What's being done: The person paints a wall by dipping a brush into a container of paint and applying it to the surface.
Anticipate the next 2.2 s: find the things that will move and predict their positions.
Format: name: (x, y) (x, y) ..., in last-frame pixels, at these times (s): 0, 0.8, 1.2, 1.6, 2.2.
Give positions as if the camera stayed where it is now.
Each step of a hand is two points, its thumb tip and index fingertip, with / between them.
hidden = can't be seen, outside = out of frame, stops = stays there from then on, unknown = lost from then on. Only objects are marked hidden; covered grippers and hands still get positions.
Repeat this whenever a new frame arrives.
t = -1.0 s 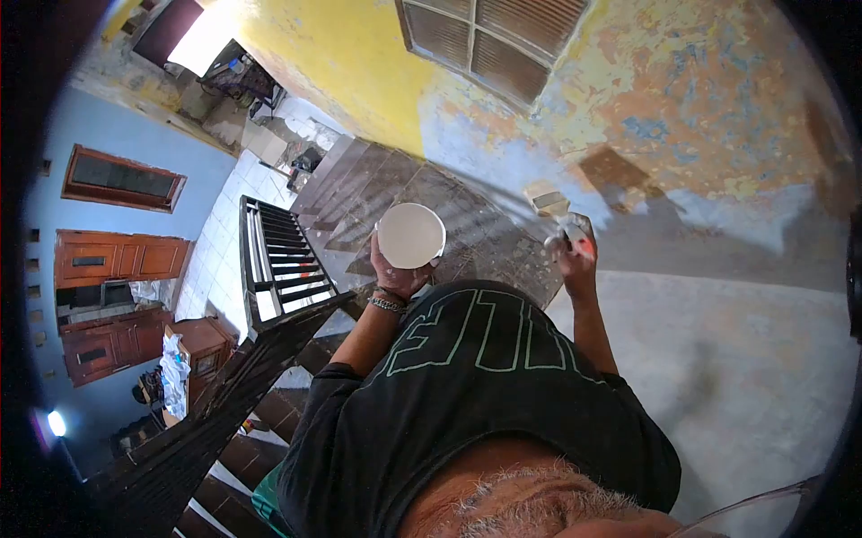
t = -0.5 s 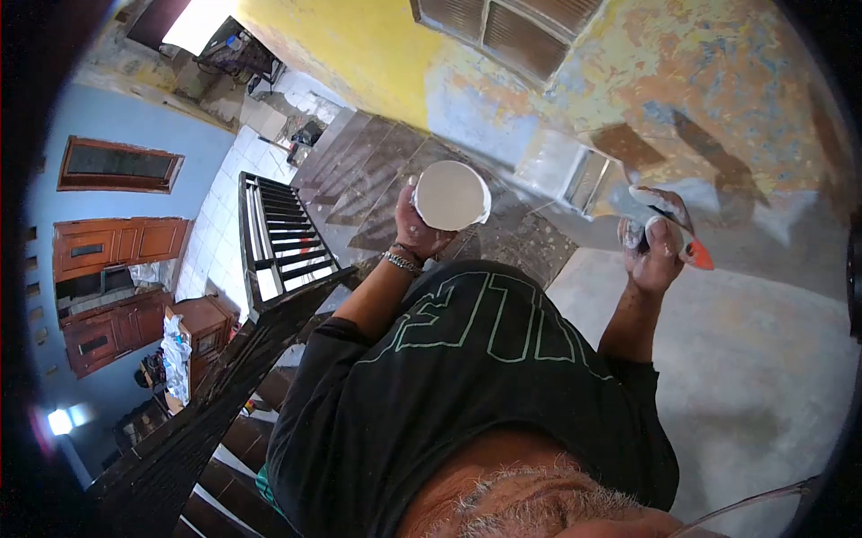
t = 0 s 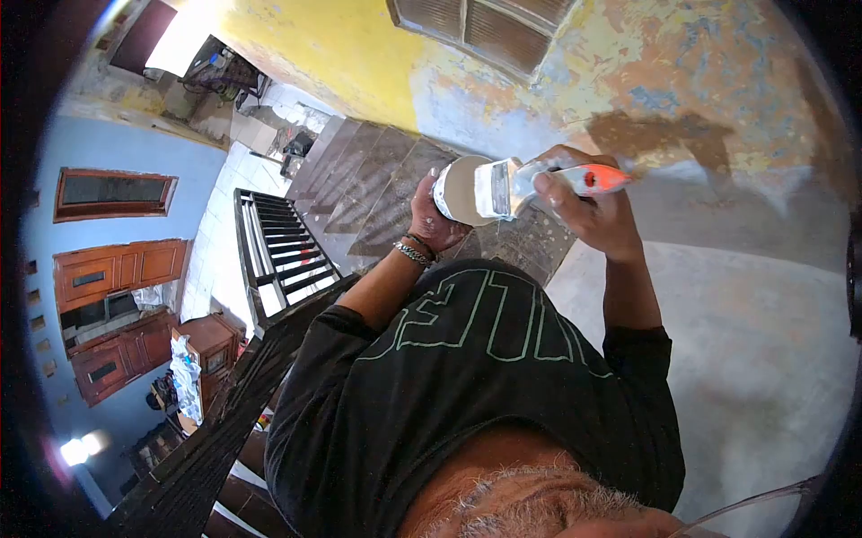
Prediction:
white paint container: (462, 191) (495, 186) (522, 175) (566, 172) (667, 179)
paintbrush with orange-tipped handle: (541, 183) (598, 197) (623, 228) (673, 259) (728, 292)
left hand: (429, 166)/(475, 164) (461, 158)/(507, 162) (494, 144)/(538, 157) (543, 138)/(582, 156) (651, 146)/(673, 169)
right hand: (542, 175)/(548, 180) (610, 197)/(607, 186) (627, 274)/(636, 233) (668, 289)/(690, 252) (704, 329)/(723, 303)

